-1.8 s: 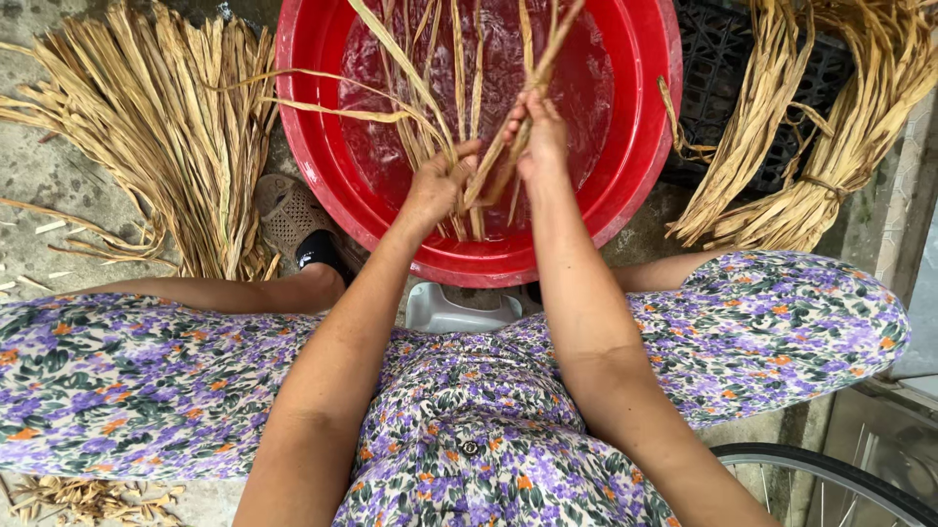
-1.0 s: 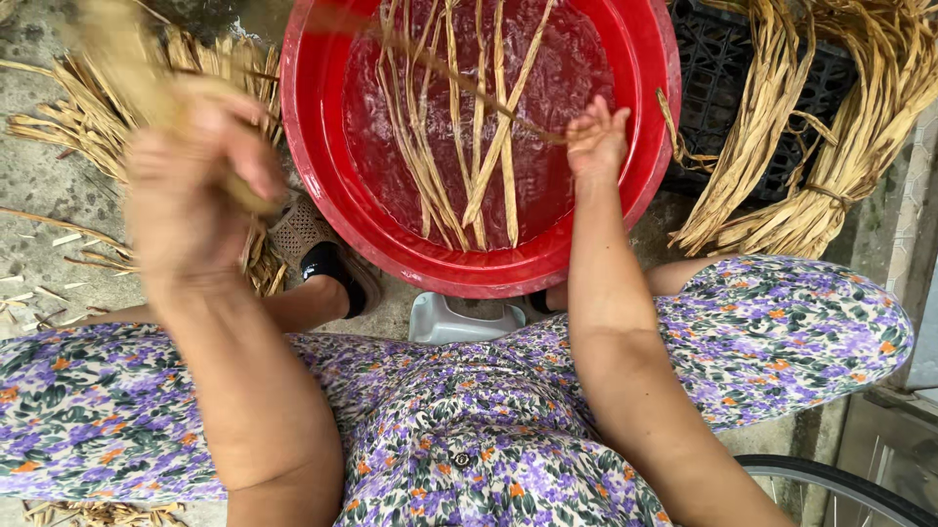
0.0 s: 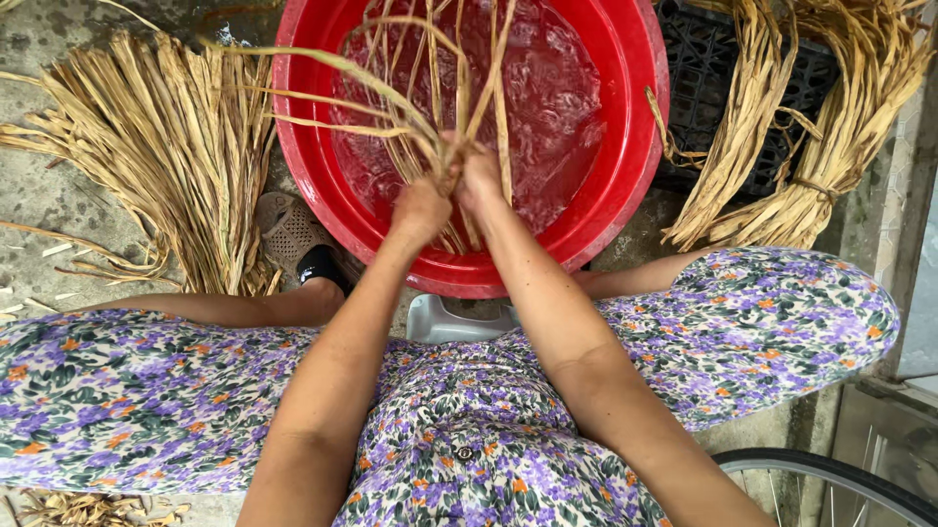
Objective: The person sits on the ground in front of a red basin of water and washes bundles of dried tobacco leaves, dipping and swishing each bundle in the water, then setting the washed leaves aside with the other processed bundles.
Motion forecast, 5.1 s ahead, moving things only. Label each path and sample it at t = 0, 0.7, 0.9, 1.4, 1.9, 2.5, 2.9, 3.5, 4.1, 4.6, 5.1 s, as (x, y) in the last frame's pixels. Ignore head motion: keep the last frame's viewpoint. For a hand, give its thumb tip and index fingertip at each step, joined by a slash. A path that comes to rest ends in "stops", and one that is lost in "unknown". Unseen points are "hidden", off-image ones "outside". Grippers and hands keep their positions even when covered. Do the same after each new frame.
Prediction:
bundle of dried tobacco leaves: (418, 110) (407, 105) (384, 92) (279, 67) (429, 97) (244, 78) (182, 66) (434, 93) (438, 114) (59, 77) (36, 126)
left hand: (441, 186)/(442, 197) (447, 183)/(452, 200) (405, 154)/(410, 180) (330, 109)/(351, 110) (450, 173)/(453, 193) (279, 127)/(318, 147) (236, 80)/(267, 78) (458, 179)/(461, 188) (461, 200)/(469, 214) (119, 64)/(143, 62) (62, 97)/(66, 85)
right hand: (453, 135)/(440, 138) (462, 128)/(443, 132) (557, 116)/(532, 127) (521, 153)/(515, 155) (464, 124)/(448, 124) (609, 112)/(589, 111) (475, 164)/(475, 161) (478, 121)/(464, 131) (489, 131)/(473, 125) (482, 116)/(475, 118) (472, 155)/(472, 160)

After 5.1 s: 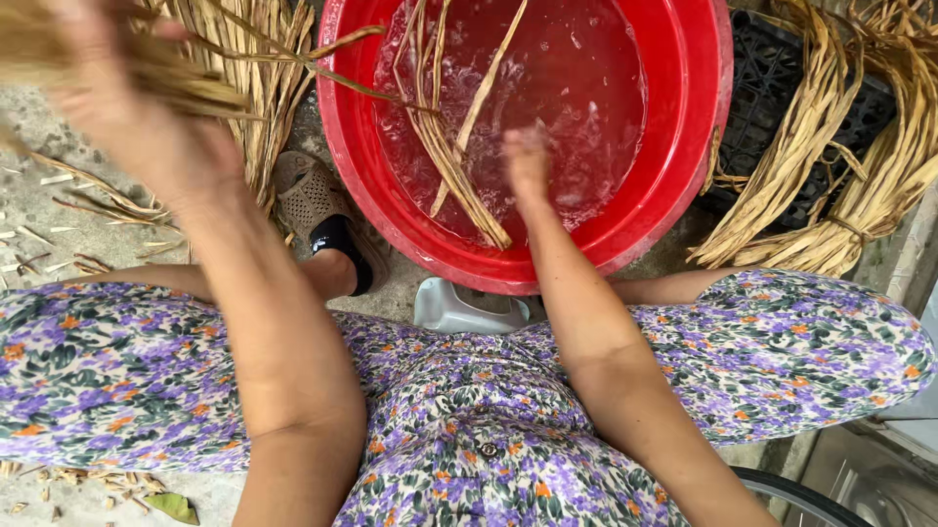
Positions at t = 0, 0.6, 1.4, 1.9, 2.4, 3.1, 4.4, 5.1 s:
bundle of dried tobacco leaves: (59, 51) (318, 37) (453, 76) (232, 42) (70, 113) (441, 83) (394, 60) (448, 82)
left hand: (90, 23)/(94, 9) (350, 41)/(363, 39) (485, 151)/(483, 167) (295, 81)/(307, 78) outside (487, 148)/(484, 134) (450, 128)/(456, 120) (476, 164)/(482, 171)
right hand: (500, 139)/(499, 143) (506, 151)/(500, 145) (485, 126)/(472, 127) (634, 107)/(610, 102) (508, 152)/(505, 151) (504, 100)/(502, 104) (578, 132)/(560, 133) (570, 116)/(559, 102)

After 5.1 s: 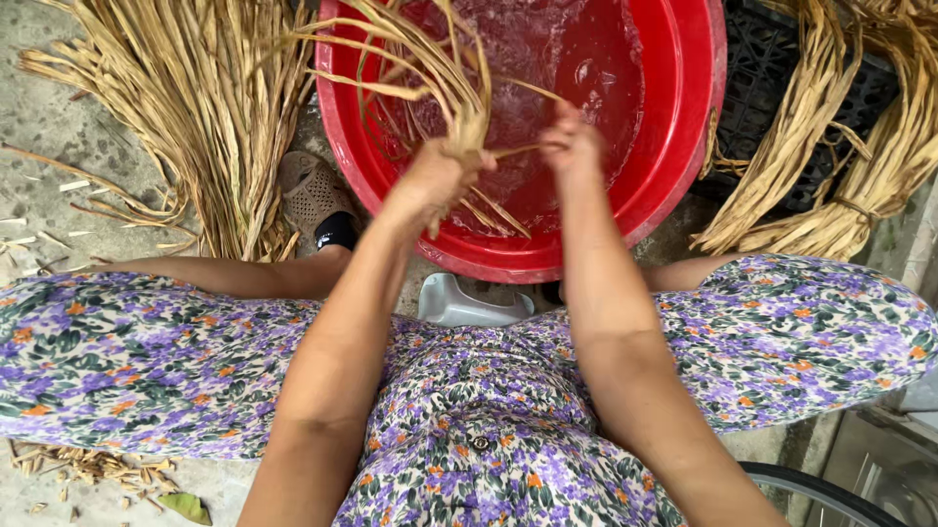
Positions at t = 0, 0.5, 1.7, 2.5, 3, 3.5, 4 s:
bundle of dried tobacco leaves: (447, 81) (86, 78) (403, 49) (420, 56) (432, 83) (434, 79) (417, 66)
left hand: (474, 158)/(482, 164) (44, 29)/(49, 53) (408, 102)/(424, 107) (464, 117)/(465, 114) (484, 159)/(483, 159) (479, 154)/(480, 156) (440, 144)/(438, 159)
right hand: (569, 111)/(558, 97) (470, 185)/(468, 180) (626, 78)/(601, 71) (547, 133)/(536, 134) (526, 92)/(512, 73) (487, 117)/(474, 121) (587, 85)/(553, 93)

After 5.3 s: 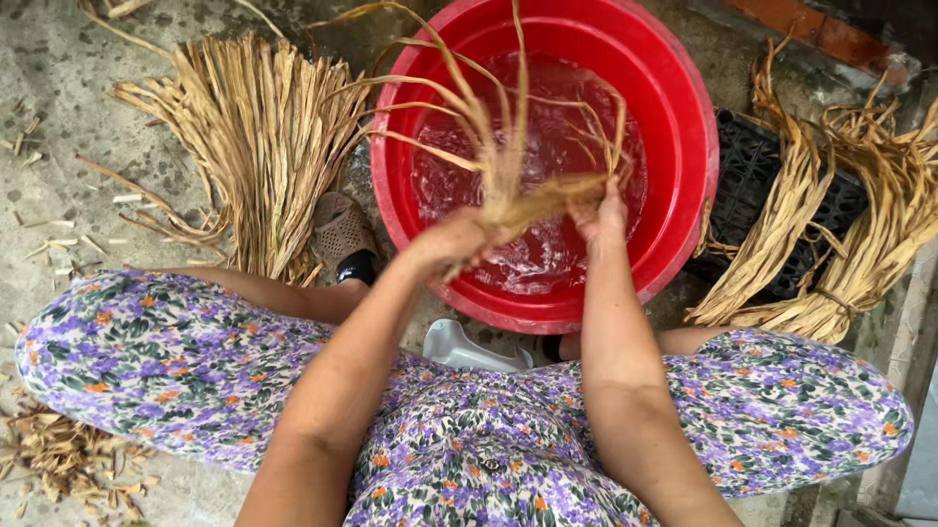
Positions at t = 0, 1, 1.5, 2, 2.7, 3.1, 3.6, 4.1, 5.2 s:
bundle of dried tobacco leaves: (506, 161) (511, 148) (580, 189) (523, 143) (528, 154) (544, 163) (596, 123) (574, 139) (712, 122)
left hand: (498, 231)/(499, 245) (471, 211)/(468, 229) (503, 252)/(504, 249) (508, 268)/(512, 247) (509, 219)/(496, 227) (483, 118)/(482, 125) (470, 175)/(474, 175) (511, 204)/(501, 214) (427, 106)/(430, 115)
right hand: (624, 169)/(588, 178) (541, 159)/(523, 170) (599, 164)/(581, 171) (486, 208)/(489, 211) (479, 261)/(472, 251) (594, 237)/(599, 178) (541, 232)/(552, 221) (550, 239)/(554, 234) (832, 206)/(844, 222)

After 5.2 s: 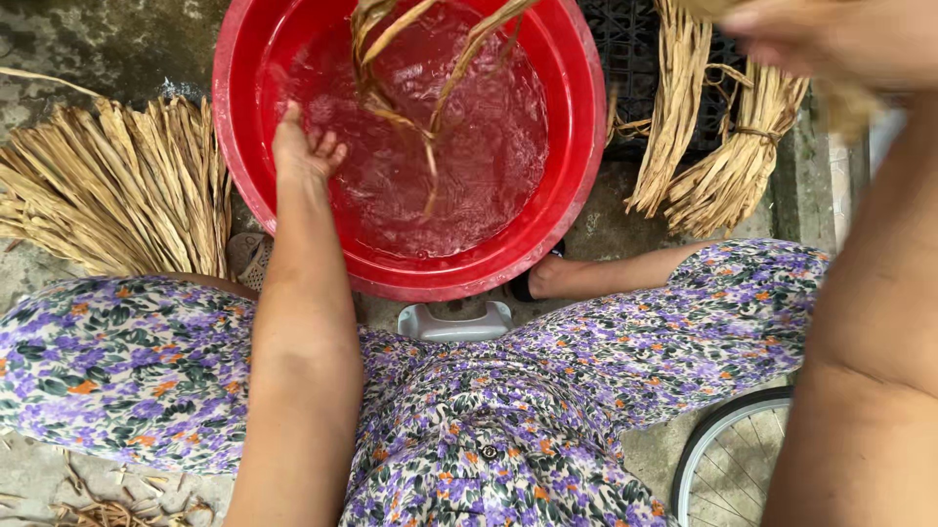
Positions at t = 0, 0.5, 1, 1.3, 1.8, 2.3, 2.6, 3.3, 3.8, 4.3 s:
bundle of dried tobacco leaves: (491, 22) (444, 80) (409, 110) (397, 121) (557, 69) (865, 73) (688, 77) stops
left hand: (292, 104)/(303, 111) (375, 148)/(387, 148) (438, 140)/(449, 169) (367, 63)/(374, 60) (281, 39)/(292, 40) outside (479, 146)/(491, 109) (592, 209)/(611, 147) (562, 170)/(580, 101) unknown
right hand: (715, 42)/(734, 53) (434, 197)/(433, 186) (474, 158)/(483, 157) (490, 188)/(500, 176) (761, 91)/(757, 106) (834, 54)/(824, 63) (676, 139)/(676, 145) (680, 167)/(722, 132) (702, 293)/(662, 240) (680, 71)/(672, 31)

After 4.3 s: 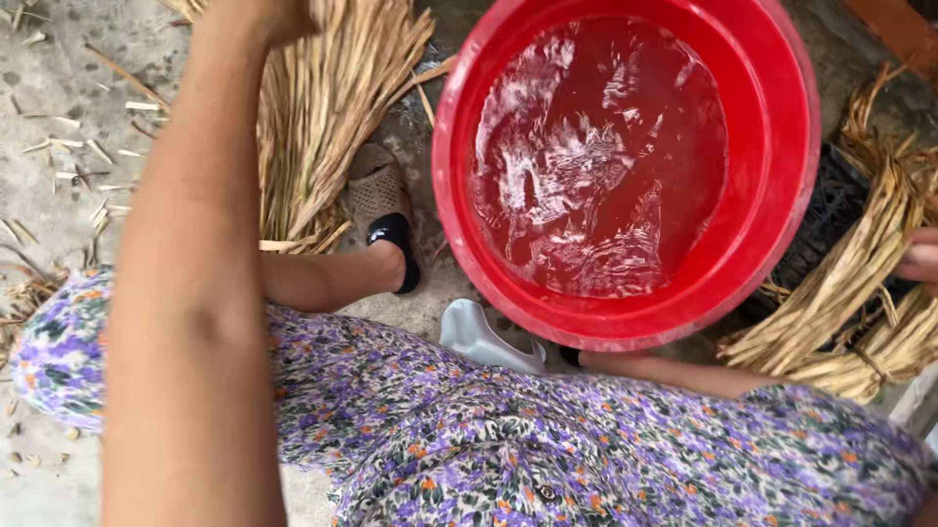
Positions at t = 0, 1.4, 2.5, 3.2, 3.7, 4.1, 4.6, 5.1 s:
small bundle of dried tobacco leaves: hidden (231, 20) (676, 151) (607, 139) (601, 146) (578, 143) (551, 131) (589, 133)
right hand: (840, 264)/(854, 225) (801, 245)/(813, 201) (625, 167)/(668, 154) (576, 193)/(573, 196) (594, 170)/(591, 166) (567, 183)/(553, 187) (536, 205)/(525, 200) (584, 199)/(571, 197)

